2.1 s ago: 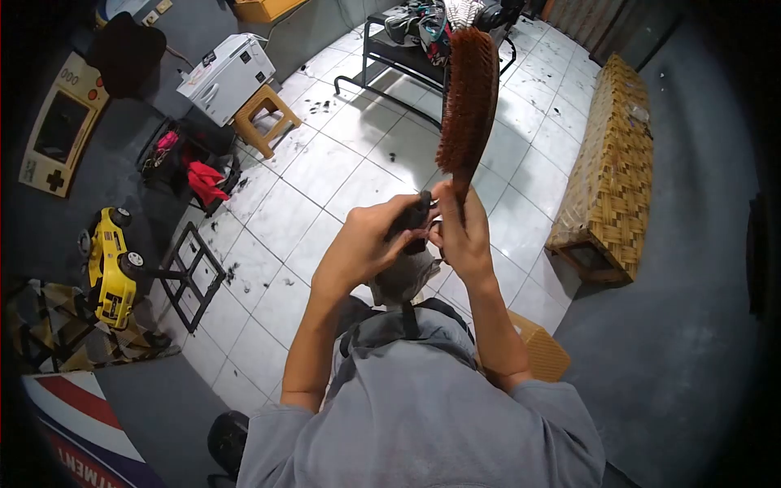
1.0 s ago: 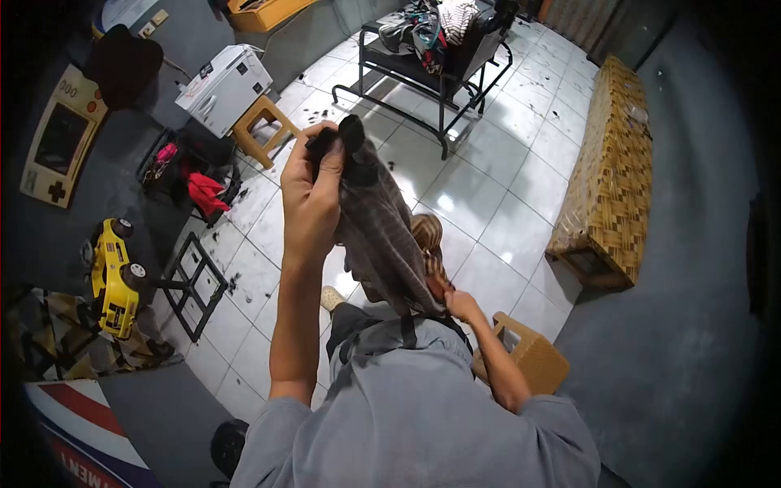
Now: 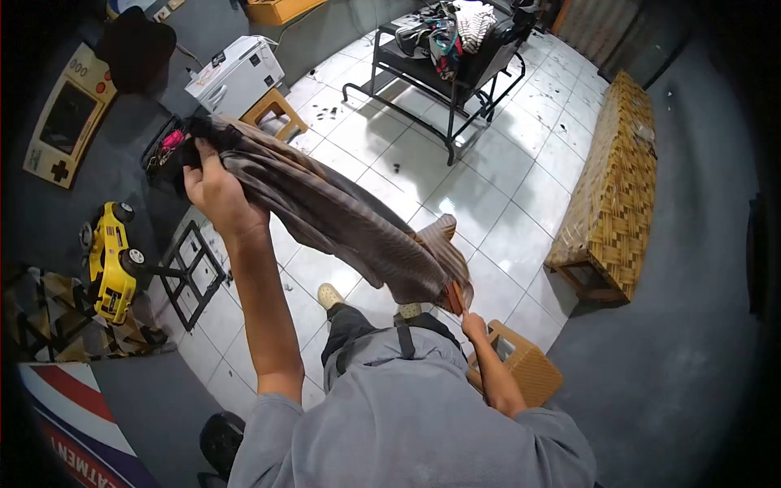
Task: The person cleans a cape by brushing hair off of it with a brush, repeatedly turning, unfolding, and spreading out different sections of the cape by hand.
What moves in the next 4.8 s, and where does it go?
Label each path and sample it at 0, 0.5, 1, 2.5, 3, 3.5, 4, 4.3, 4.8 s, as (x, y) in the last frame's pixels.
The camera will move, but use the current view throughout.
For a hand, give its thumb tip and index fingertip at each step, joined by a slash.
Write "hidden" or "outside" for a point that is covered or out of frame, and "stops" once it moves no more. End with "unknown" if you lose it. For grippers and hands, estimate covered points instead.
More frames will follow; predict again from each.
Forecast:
brown long-handled brush: (455, 298) (378, 170) hidden (312, 223) (288, 176) (253, 100) (344, 239) (273, 124) (331, 148)
gray and gold striped cape: (342, 222) (286, 206) (173, 193) (137, 160) (133, 162) (178, 142) (157, 124) (192, 137) (223, 153)
left hand: (200, 137)/(210, 129) (260, 138)/(273, 127) (158, 132)/(162, 115) (138, 123)/(129, 116) (145, 128)/(134, 119) (183, 85)/(181, 74) (157, 60)/(155, 52) (210, 64)/(207, 60) (233, 94)/(231, 101)
right hand: (465, 309)/(469, 321) (383, 217)/(372, 228) (354, 273)/(364, 278) (322, 230)/(336, 240) (262, 222)/(265, 216) (249, 151)/(233, 158) (345, 233)/(359, 244) (269, 148)/(262, 175) (334, 173)/(327, 191)

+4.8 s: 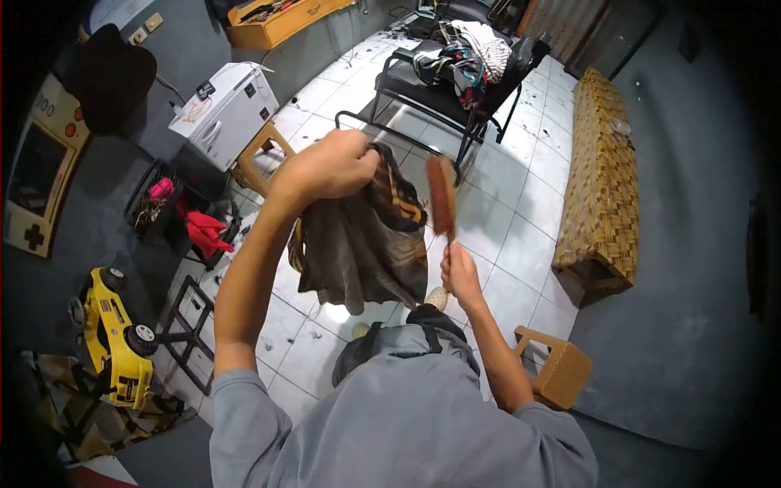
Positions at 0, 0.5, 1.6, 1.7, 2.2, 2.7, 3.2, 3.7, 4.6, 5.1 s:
brown long-handled brush: (444, 213) hidden (441, 187) (387, 223) (434, 230) (422, 260) (608, 196) (449, 248) (492, 302) (472, 348)
gray and gold striped cape: (360, 238) (374, 214) (384, 239) (378, 242) (364, 256) (369, 300) (346, 267) (369, 283) (381, 302) (394, 330)
left hand: (370, 155)/(350, 161) (351, 88)/(376, 100) (315, 152)/(337, 146) (316, 153)/(341, 147) (306, 213)/(322, 199) (299, 284)/(303, 272) (217, 267)/(201, 239) (304, 319)/(301, 311) (318, 360)/(327, 349) (343, 362)/(342, 365)
right hand: (457, 243)/(445, 260) (428, 295)/(433, 299) (442, 239)/(424, 257) (396, 273)/(393, 281) (433, 259)/(430, 274) (456, 289)/(455, 281) (523, 202)/(542, 182) (476, 286)/(471, 273) (499, 347)/(494, 334) (483, 376)/(480, 373)

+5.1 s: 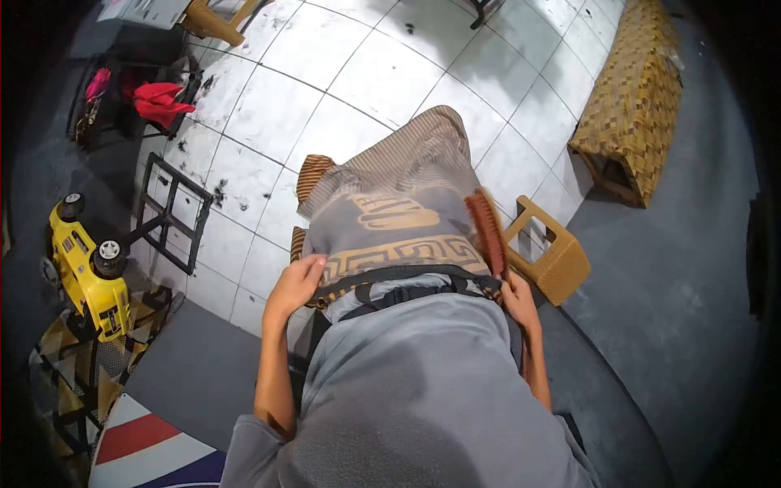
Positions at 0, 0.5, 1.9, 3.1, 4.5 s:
brown long-handled brush: (491, 242) (472, 213) (497, 210) (642, 206) (600, 208)
gray and gold striped cape: (393, 207) (401, 211) (401, 167) (448, 218) (547, 219)
left hand: (322, 261)/(322, 259) (333, 244)/(331, 248) (305, 252)/(310, 248) (232, 184)/(239, 166) (514, 186)/(504, 191)
right hand: (499, 284)/(495, 276) (478, 244)/(477, 243) (493, 242)/(498, 255) (607, 243)/(615, 235) (596, 212)/(584, 210)

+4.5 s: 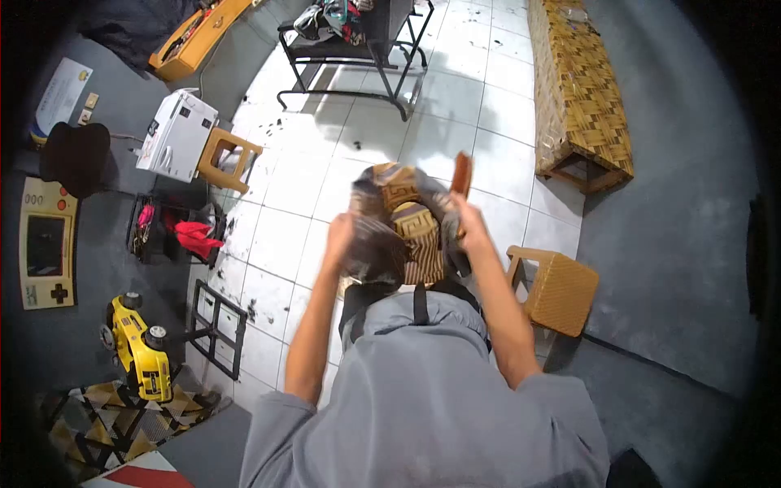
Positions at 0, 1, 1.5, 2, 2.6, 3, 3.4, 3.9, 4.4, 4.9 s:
brown long-handled brush: (460, 185) (438, 131) (470, 269) (415, 174) (479, 168) (456, 254) (508, 179) (466, 176) (419, 174) (464, 224)
gray and gold striped cape: (405, 226) (413, 229) (398, 179) (440, 194) (416, 222) (402, 213) (432, 226) (397, 214) (421, 237) (397, 233)
left hand: (352, 213)/(358, 222) (389, 192)/(387, 198) (341, 106)/(341, 107) (397, 149)/(395, 153) (364, 156)/(371, 148) (320, 147)/(323, 133) (362, 163)/(382, 158) (299, 152)/(319, 141) (401, 173)/(411, 173) (322, 208)/(338, 200)
right hand: (454, 191)/(446, 198) (445, 203)/(443, 211) (473, 278)/(481, 285) (428, 219)/(422, 214) (494, 217)/(480, 230) (471, 280)/(471, 277) (503, 212)/(488, 221) (481, 280)/(487, 284) (438, 231)/(437, 231) (465, 248)/(472, 257)

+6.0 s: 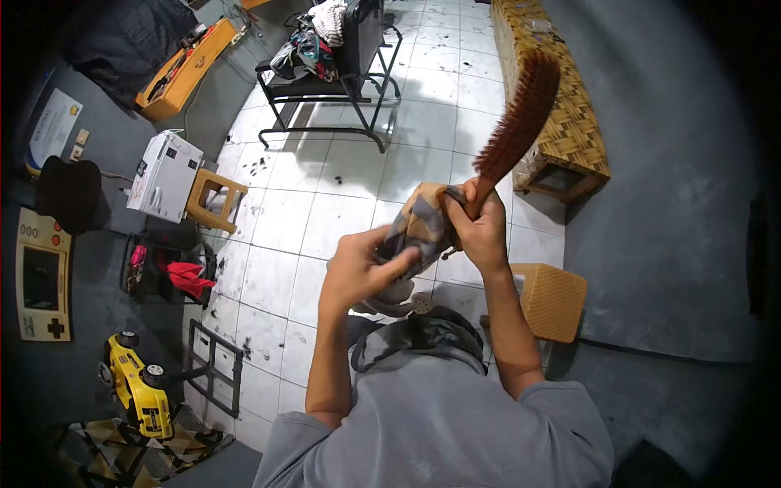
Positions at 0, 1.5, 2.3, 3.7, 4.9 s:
brown long-handled brush: (512, 132) (458, 311) (435, 292) (350, 223) (449, 286)
gray and gold striped cape: (415, 238) (303, 245) (333, 225) (364, 243) (327, 236)
left hand: (416, 253)/(404, 237) (198, 211)/(197, 187) (217, 190)/(222, 176) (229, 206)/(232, 198) (243, 176)/(250, 157)
right hand: (447, 195)/(465, 198) (461, 321)/(466, 317) (451, 305)/(450, 301) (365, 278)/(362, 264) (459, 296)/(461, 300)

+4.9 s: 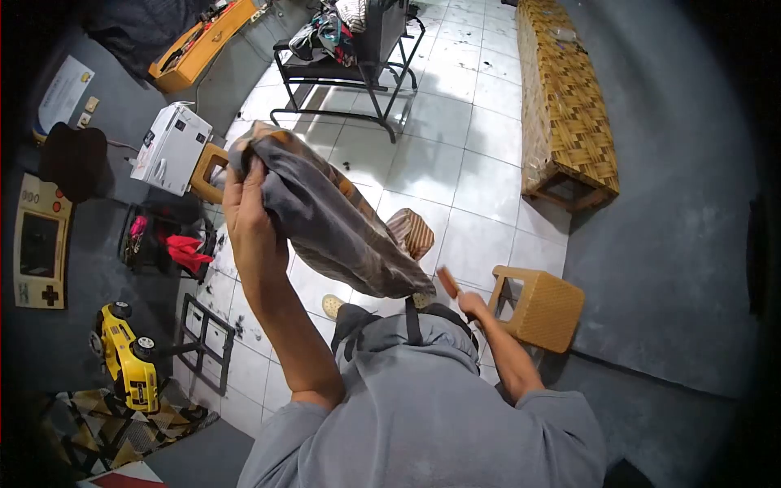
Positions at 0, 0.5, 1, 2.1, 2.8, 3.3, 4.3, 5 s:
brown long-handled brush: (449, 284) (384, 219) (434, 234) (366, 200) (417, 187) (447, 295) (337, 234) (289, 239)
gray and gold striped cape: (336, 226) (357, 226) (369, 250) (350, 257) (379, 278) (329, 271) (207, 269) (102, 270)
left hand: (253, 156)/(262, 136) (306, 155)/(316, 134) (325, 200)/(340, 193) (299, 184)/(287, 195) (352, 234)/(317, 237) (161, 239)/(188, 248) (120, 241)/(141, 253) (70, 248)/(81, 243)
right hand: (457, 296)/(459, 299) (402, 239)/(391, 236) (453, 256)/(457, 272) (396, 249)/(383, 259) (447, 231)/(429, 244) (459, 301)/(460, 300) (348, 238)/(354, 259) (290, 242)/(299, 260)

